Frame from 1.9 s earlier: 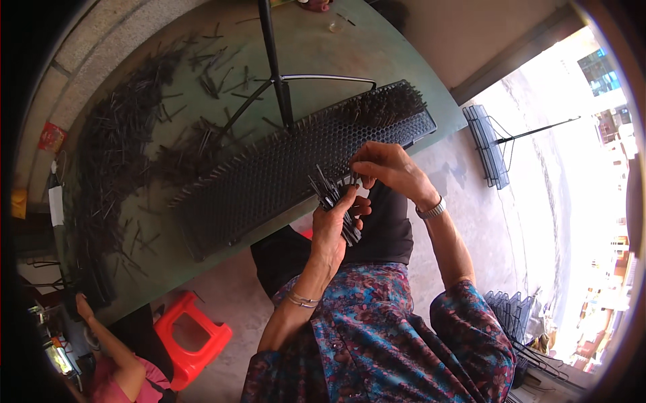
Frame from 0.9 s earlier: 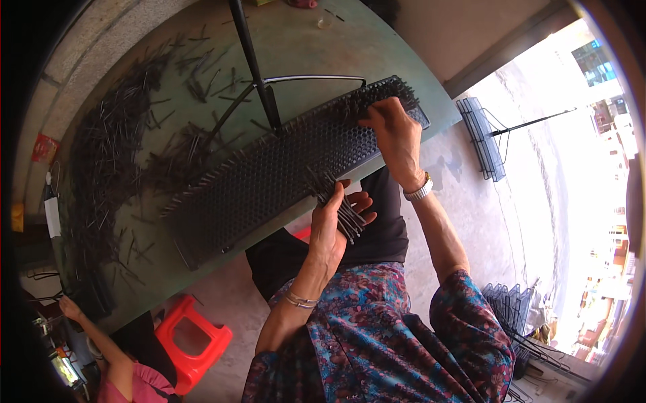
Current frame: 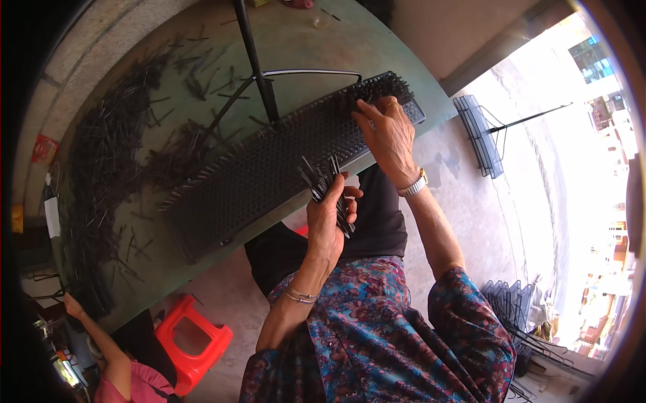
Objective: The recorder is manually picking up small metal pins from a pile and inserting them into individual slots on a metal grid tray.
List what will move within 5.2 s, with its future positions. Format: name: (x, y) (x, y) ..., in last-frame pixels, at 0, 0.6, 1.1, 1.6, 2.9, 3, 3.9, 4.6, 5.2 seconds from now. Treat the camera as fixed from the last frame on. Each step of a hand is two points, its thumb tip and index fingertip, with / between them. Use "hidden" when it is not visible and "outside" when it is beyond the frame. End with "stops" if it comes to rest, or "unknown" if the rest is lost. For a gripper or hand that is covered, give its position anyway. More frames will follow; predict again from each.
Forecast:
bundle of black metal pins: (328, 191) (327, 191) (332, 194) (330, 194) (153, 251) (165, 242) (147, 259) (300, 189) (309, 185)
left hand: (338, 174)/(347, 176) (340, 175)/(349, 175) (334, 176)/(346, 175) (336, 176)/(346, 175) (151, 237)/(156, 234) (162, 230)/(161, 227) (136, 249)/(145, 240) (316, 180)/(330, 189) (326, 179)/(335, 184)
right hand: (356, 115)/(363, 101) (345, 157)/(345, 160) (357, 99)/(361, 95) (348, 98)/(352, 93) (330, 102)/(331, 96) (333, 100)/(333, 95) (329, 101)/(329, 90) (320, 171)/(322, 171) (334, 162)/(330, 161)

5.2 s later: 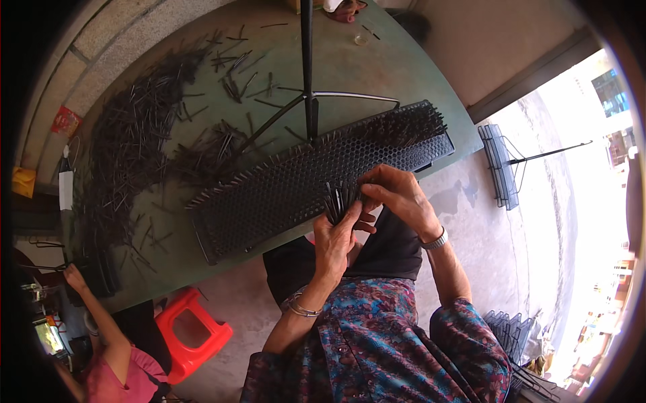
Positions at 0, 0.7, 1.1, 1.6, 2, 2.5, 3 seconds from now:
right hand: (366, 186)/(363, 183) (371, 186)/(368, 183) (370, 188)/(367, 184) (372, 189)/(369, 187) (409, 128)/(411, 124) (399, 128)/(403, 122) (397, 127)/(400, 120)

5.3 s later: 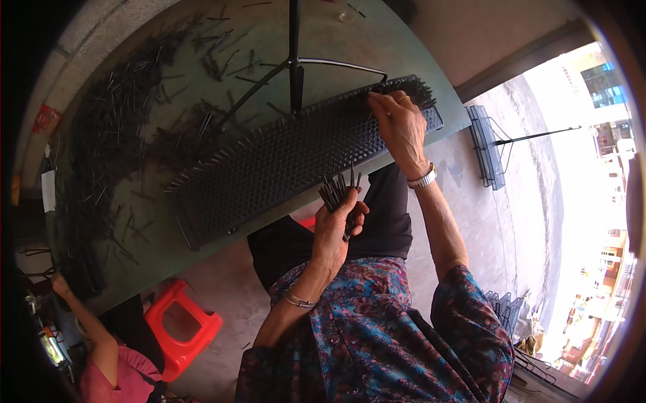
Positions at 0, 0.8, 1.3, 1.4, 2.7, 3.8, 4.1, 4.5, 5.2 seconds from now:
bundle of black metal pins: (338, 196) (338, 190) (337, 189) (337, 189) (343, 193) (354, 184) (362, 182) (363, 178) (356, 185)
black metal pin: hidden (357, 175) (369, 174) (387, 147) (381, 104) hidden hidden hidden hidden
black metal pin: hidden hidden hidden hidden hidden hidden hidden (385, 174) (446, 114)
left hand: (353, 190)/(359, 193) (358, 181)/(362, 181) (353, 179)/(362, 182) (352, 178)/(361, 181) (358, 184)/(365, 187) (373, 174)/(379, 177) (380, 175)/(387, 183) (384, 171)/(387, 183) (361, 169)/(369, 176)
right hand: (374, 104)/(374, 96) (366, 167)/(364, 168) (382, 154)/(377, 157) (403, 129)/(397, 128) (394, 108)/(389, 101) (377, 156)/(374, 152) (380, 168)/(378, 169) (392, 161)/(387, 163) (463, 116)/(461, 117)

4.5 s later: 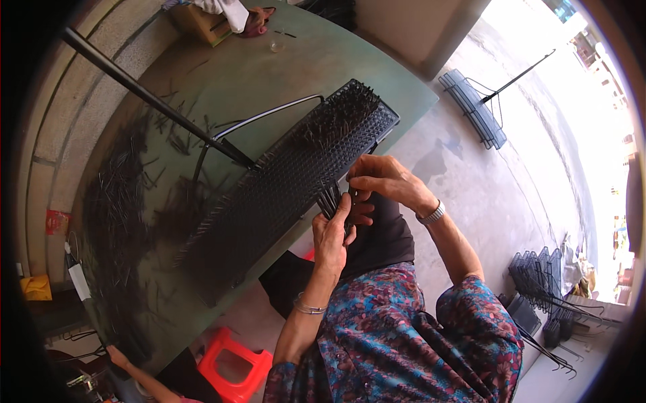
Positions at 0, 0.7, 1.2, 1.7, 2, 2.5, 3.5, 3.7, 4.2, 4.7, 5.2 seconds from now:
black metal pin: (352, 193) (397, 106) (392, 101) (387, 102) (384, 104) hidden hidden hidden hidden hidden hidden
black metal pin: hidden hidden hidden hidden hidden hidden (358, 185) (385, 135) (387, 105) (381, 107) hidden
left hand: (349, 192)/(360, 200) (331, 196)/(343, 198) (331, 198)/(343, 197) (333, 198)/(343, 198) (334, 197)/(343, 197) (342, 193)/(351, 196) (351, 192)/(358, 196) (341, 190)/(349, 190) (342, 194)/(353, 192) (343, 196)/(353, 195) (350, 195)/(360, 197)
right hand: (354, 180)/(352, 182) (416, 101)/(415, 102) (403, 92)/(404, 92) (398, 90)/(397, 91) (392, 96)/(390, 93) (391, 104)/(391, 99) (361, 168)/(359, 173) (405, 120)/(404, 118) (401, 95)/(403, 97) (390, 100)/(389, 98) (389, 103)/(389, 100)

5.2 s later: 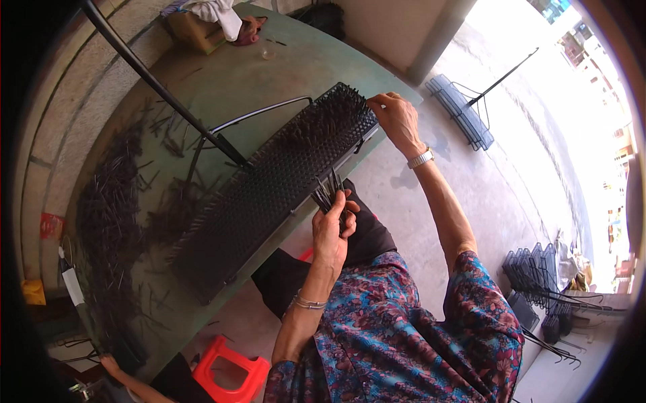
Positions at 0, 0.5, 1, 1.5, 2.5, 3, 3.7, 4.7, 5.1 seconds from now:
bundle of black metal pins: (330, 197) (337, 194) (334, 194) (332, 190) (337, 196) (338, 189) (351, 193) (334, 201) (331, 193)
black metal pin: hidden hidden (350, 179) (359, 171) (369, 108) hidden hidden hidden hidden
black metal pin: hidden hidden hidden hidden hidden hidden (361, 180) (379, 101) (371, 104)
left hand: (337, 190)/(347, 193) (350, 188)/(356, 186) (351, 190)/(354, 190) (345, 180)/(352, 179) (339, 186)/(350, 184) (346, 183)/(357, 184) (360, 184)/(373, 193) (335, 188)/(347, 190) (337, 186)/(349, 187)
right hand: (373, 103)/(372, 101) (351, 176)/(350, 179) (354, 162)/(351, 170) (368, 149)/(367, 152) (374, 97)/(373, 97) (367, 109)/(365, 101) (366, 170)/(364, 175) (391, 95)/(393, 97) (380, 100)/(381, 98)

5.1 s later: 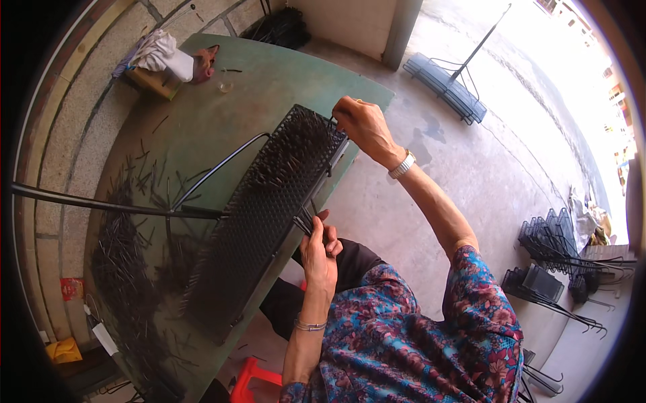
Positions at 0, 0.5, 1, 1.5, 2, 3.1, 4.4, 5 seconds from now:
bundle of black metal pins: (311, 224) (320, 224) (328, 218) (317, 223) (320, 225) stops
black metal pin: hidden hidden (330, 200) (345, 175) (341, 125) hidden hidden hidden
left hand: (315, 217)/(329, 213) (322, 214)/(336, 212) (337, 207)/(350, 203) (318, 205)/(339, 204) (317, 213)/(332, 212) (324, 212)/(340, 211) (318, 212)/(333, 207) (323, 212)/(340, 209)
right hand: (340, 113)/(342, 111) (330, 121)/(333, 116) (336, 196)/(331, 194) (354, 153)/(353, 152) (347, 115)/(349, 112) (335, 164)/(332, 152) (341, 119)/(341, 118) (330, 129)/(327, 123)

